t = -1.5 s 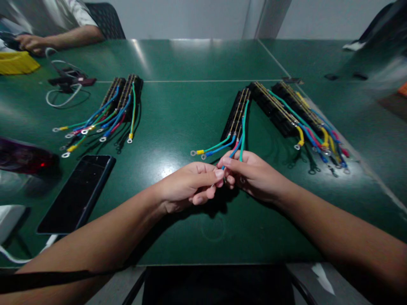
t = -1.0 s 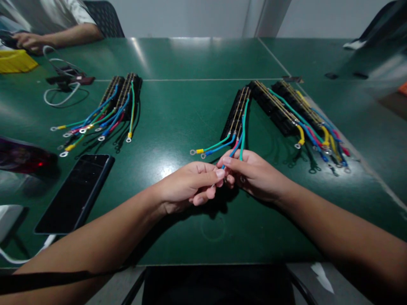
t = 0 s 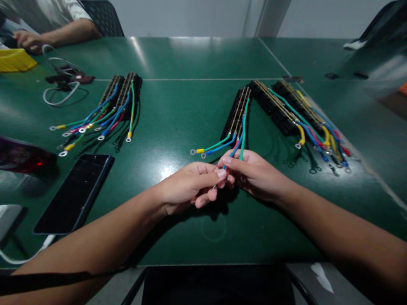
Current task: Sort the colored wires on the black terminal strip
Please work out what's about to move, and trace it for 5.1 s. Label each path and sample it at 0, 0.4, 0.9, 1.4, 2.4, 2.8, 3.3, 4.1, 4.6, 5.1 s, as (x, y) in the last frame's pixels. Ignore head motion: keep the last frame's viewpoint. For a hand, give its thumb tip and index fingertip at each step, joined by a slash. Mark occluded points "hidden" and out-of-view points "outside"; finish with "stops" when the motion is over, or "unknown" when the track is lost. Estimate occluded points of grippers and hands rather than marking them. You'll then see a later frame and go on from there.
left hand: (229, 172)/(225, 188) (231, 174)/(227, 189) (231, 173)/(228, 189) (231, 172)/(226, 189) (229, 172)/(227, 190) (231, 174)/(223, 190) (233, 176)/(230, 189) (231, 174)/(224, 188) (233, 176)/(230, 191) (235, 177)/(230, 191)

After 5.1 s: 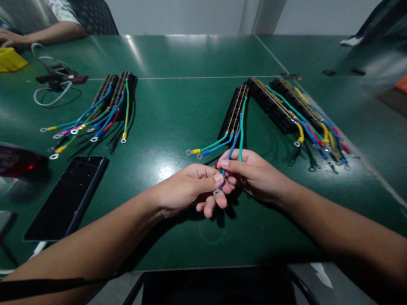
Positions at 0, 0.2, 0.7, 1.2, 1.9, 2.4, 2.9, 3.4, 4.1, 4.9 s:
left hand: (233, 178)/(229, 192) (232, 177)/(228, 192) (232, 177)/(223, 191) (230, 177)/(226, 192) (228, 175)/(226, 192) (230, 175)/(227, 192) (231, 176)/(221, 191) (233, 176)/(220, 190) (233, 175)/(221, 190) (233, 176)/(225, 190)

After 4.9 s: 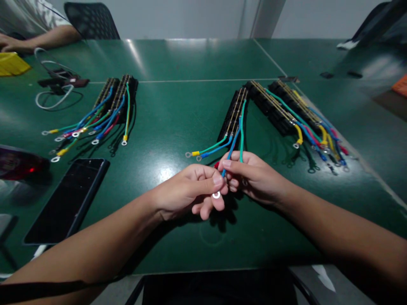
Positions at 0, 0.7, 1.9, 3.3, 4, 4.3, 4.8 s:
left hand: (233, 178)/(225, 192) (229, 177)/(223, 190) (224, 181)/(212, 190) (230, 189)/(214, 192) (229, 186)/(233, 190) (231, 186)/(219, 197) (231, 180)/(220, 191)

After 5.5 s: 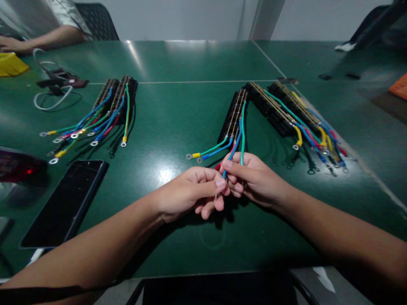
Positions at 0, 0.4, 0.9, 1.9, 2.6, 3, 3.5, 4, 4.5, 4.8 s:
left hand: (233, 182)/(227, 194) (235, 182)/(225, 195) (235, 185)/(220, 195) (235, 187)/(222, 199) (222, 185)/(210, 188) (219, 183)/(211, 186) (220, 180)/(212, 185) (219, 178)/(212, 185) (220, 179)/(212, 184) (229, 202)/(218, 191)

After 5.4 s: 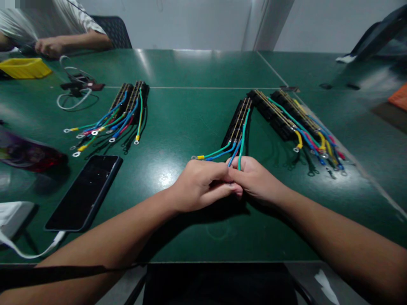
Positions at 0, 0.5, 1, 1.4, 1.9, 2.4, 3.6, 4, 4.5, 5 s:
left hand: (240, 191)/(227, 189) (237, 194)/(234, 185) (235, 177)/(225, 183) (238, 179)/(227, 183) (239, 180)/(228, 185) (239, 173)/(225, 181) (243, 174)/(225, 182) (240, 189)/(229, 187) (238, 196)/(231, 194) (227, 194)/(216, 197)
right hand: (217, 172)/(227, 182) (221, 164)/(232, 180) (217, 168)/(226, 176) (218, 169)/(226, 179) (218, 173)/(228, 181) (218, 177)/(226, 185) (219, 176)/(226, 182) (220, 176)/(226, 181) (224, 172)/(231, 180) (229, 169)/(240, 175)

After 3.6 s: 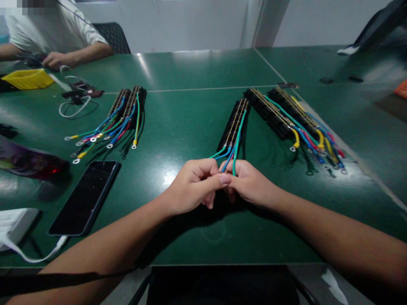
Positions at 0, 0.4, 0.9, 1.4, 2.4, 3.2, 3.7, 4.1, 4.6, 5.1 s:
left hand: (234, 177)/(218, 186) (232, 192)/(222, 190) (229, 199)/(224, 197) (221, 197)/(211, 200) (222, 193)/(221, 193) (224, 174)/(229, 187) (227, 180)/(219, 189) stops
right hand: (213, 178)/(220, 184) (214, 178)/(221, 183) (217, 175)/(225, 182) (221, 172)/(233, 177) (224, 166)/(236, 177) (225, 164)/(231, 175) (224, 166)/(228, 175) (224, 165)/(229, 173) (224, 166)/(226, 172) (226, 166)/(223, 170)

